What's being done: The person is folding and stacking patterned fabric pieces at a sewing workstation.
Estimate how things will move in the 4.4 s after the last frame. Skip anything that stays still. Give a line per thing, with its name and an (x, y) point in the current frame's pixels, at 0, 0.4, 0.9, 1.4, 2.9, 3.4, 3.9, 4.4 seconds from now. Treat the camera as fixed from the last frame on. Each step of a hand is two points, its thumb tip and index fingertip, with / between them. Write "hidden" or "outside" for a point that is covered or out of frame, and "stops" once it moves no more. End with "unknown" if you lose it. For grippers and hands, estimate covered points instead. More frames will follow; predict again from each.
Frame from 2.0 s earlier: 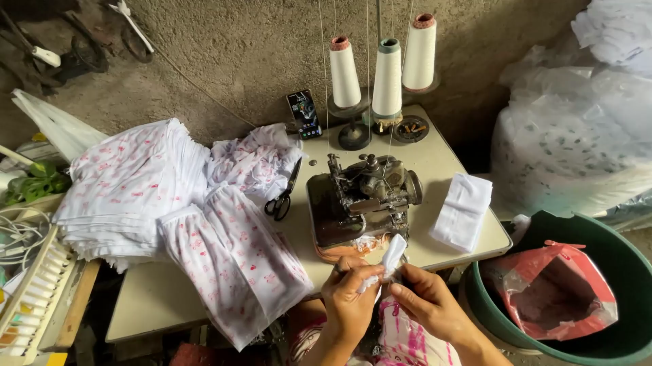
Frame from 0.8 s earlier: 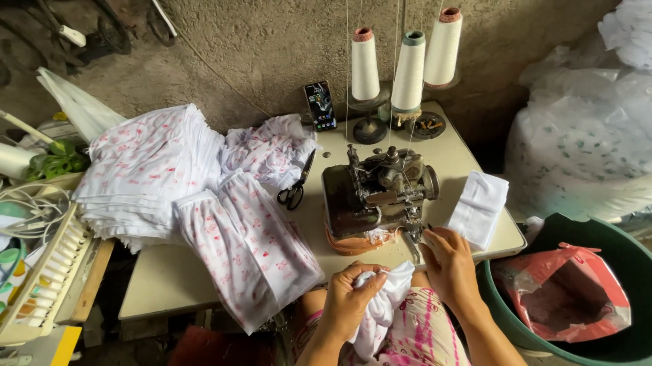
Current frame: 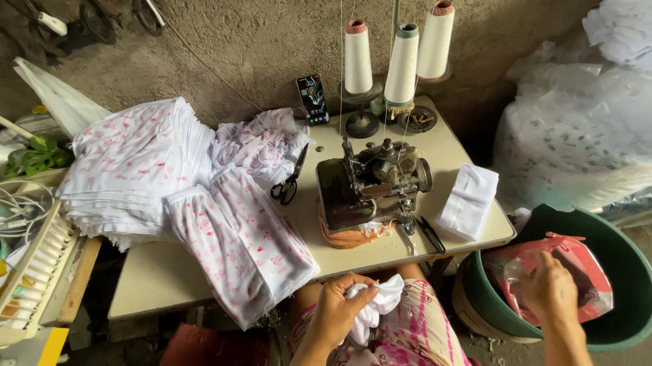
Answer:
white pink-print baby pants: (374, 305) (383, 331) (378, 326) (352, 306) outside (200, 219) (237, 245) (234, 245)
left hand: (377, 290)/(378, 291) (385, 324)/(386, 319) (380, 320)/(383, 315) (359, 286)/(361, 282) outside/(282, 363) (123, 217)/(103, 208) (225, 287)/(219, 278) (250, 304)/(242, 289)
right hand: (518, 270)/(530, 253) (372, 236)/(389, 225) (384, 229)/(381, 225) (534, 291)/(539, 279) (402, 338)/(398, 350) (234, 171)/(231, 152) (291, 247)/(289, 230) (307, 262)/(308, 244)

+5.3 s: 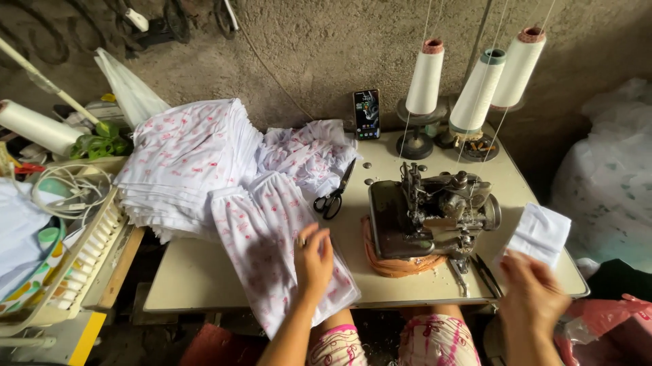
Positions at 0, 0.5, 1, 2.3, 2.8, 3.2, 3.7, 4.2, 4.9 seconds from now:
white pink-print baby pants: hidden (316, 155) (294, 135) outside outside outside outside outside outside
left hand: (326, 236)/(328, 231) (320, 182)/(322, 179) (279, 106)/(279, 98) (278, 364)/(300, 312) (442, 334)/(443, 283) (379, 298)/(374, 292) (423, 296)/(426, 292) (207, 287)/(207, 278) outside/(221, 361)

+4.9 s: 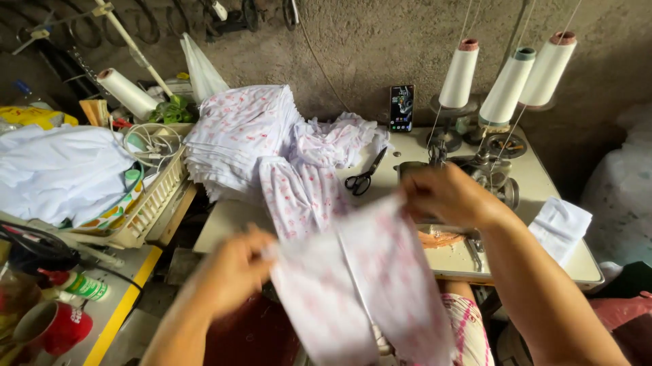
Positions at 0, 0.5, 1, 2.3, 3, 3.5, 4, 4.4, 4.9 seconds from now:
white pink-print baby pants: (359, 290) (295, 174) (318, 213) (384, 192) stops
white pink-print baby pants: hidden hidden hidden (409, 183) (457, 280) (448, 264) (473, 274) (477, 282) (441, 255)
left hand: (275, 261)/(279, 257) (269, 246)/(269, 249) (303, 274)/(301, 266) (412, 129)/(420, 135) (408, 238)/(412, 237) (382, 226)/(398, 216) (459, 295)/(462, 284) (497, 231)/(491, 218) (475, 200)/(481, 192)
right hand: (410, 201)/(404, 203) (365, 205)/(363, 202) (378, 260)/(369, 251) (429, 206)/(445, 156) (492, 242)/(488, 219) (495, 249)/(496, 227) (513, 210)/(507, 211) (486, 218)/(483, 219) (446, 277)/(452, 279)

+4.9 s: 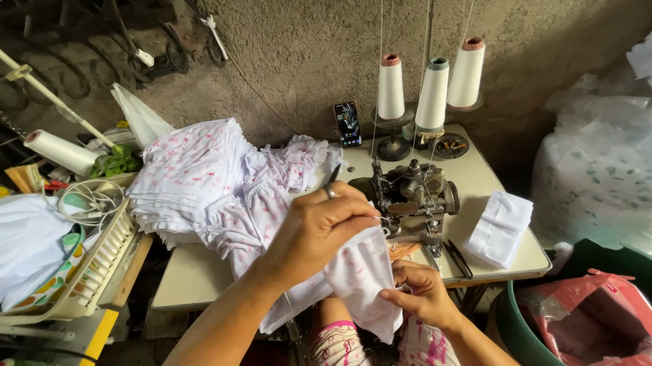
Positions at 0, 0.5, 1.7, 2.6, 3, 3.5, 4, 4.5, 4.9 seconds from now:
white pink-print baby pants: (364, 277) (355, 278) (385, 287) (392, 286) (386, 284) (380, 272) (383, 259) (376, 256) (374, 243)
left hand: (372, 223)/(377, 214) (333, 226)/(333, 221) (396, 259)/(384, 221) (387, 235)/(387, 218) (389, 240)/(386, 221) (390, 240)/(387, 224) (388, 235)/(386, 225) (386, 234)/(387, 227) (412, 302)/(399, 285)
right hand: (382, 293)/(389, 294) (390, 294)/(387, 288) (399, 320)/(400, 324) (406, 310)/(403, 317) (396, 302)/(399, 308) (394, 280)/(393, 287) (392, 255)/(389, 259) (400, 272)/(398, 279) (403, 299)/(409, 299)

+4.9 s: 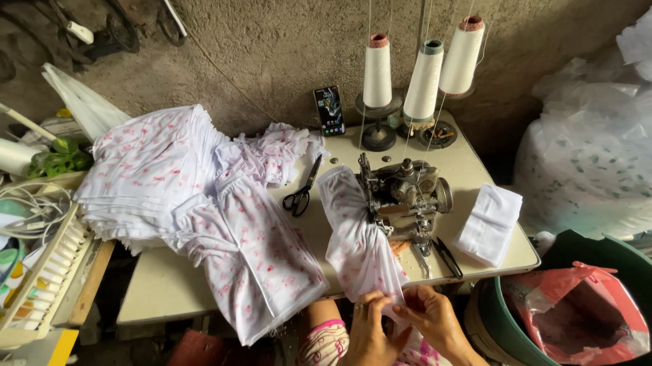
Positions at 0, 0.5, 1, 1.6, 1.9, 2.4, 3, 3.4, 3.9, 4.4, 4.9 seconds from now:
white pink-print baby pants: (362, 249) (361, 254) (362, 255) (369, 266) (362, 262) (369, 262) (365, 255) (365, 255) (380, 254) (359, 244) (355, 254)
left hand: (405, 316)/(391, 299) (342, 292)/(355, 280) (363, 312)/(364, 300) (358, 316)/(351, 328) (365, 315)/(358, 320) (380, 320)/(372, 319) (426, 325)/(423, 319) (430, 338)/(436, 330) (361, 270)/(361, 259) (336, 251)/(312, 248) (332, 236)/(319, 228)
right hand: (393, 308)/(400, 307) (398, 289)/(393, 292) (393, 302)/(394, 297) (437, 286)/(432, 295) (432, 286)/(439, 291) (425, 297)/(422, 296) (437, 327)/(430, 314) (427, 336)/(427, 323) (462, 299)/(462, 279) (413, 319)/(415, 317) (412, 327)/(414, 325)

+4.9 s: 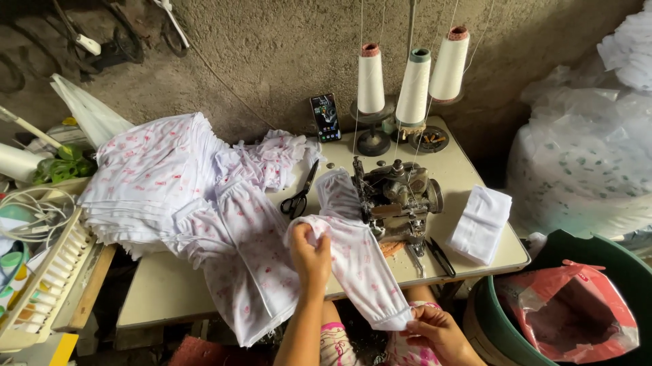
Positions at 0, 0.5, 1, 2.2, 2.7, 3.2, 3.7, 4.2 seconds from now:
white pink-print baby pants: (351, 252) (353, 239) (349, 237) (346, 220) (348, 212) (328, 225) (382, 273) (394, 272)
left hand: (328, 234)/(316, 226) (376, 244)/(370, 227) (373, 246)/(370, 233) (353, 207)/(350, 192) (340, 183)/(337, 184) (308, 206)/(303, 209) (391, 295)/(382, 301) (398, 311)/(384, 299)
right hand: (407, 324)/(409, 322) (426, 325)/(426, 322) (382, 305)/(383, 305) (375, 253)/(370, 241) (379, 243)/(370, 232) (401, 244)/(402, 236) (392, 242)/(386, 251) (405, 258)/(409, 265)

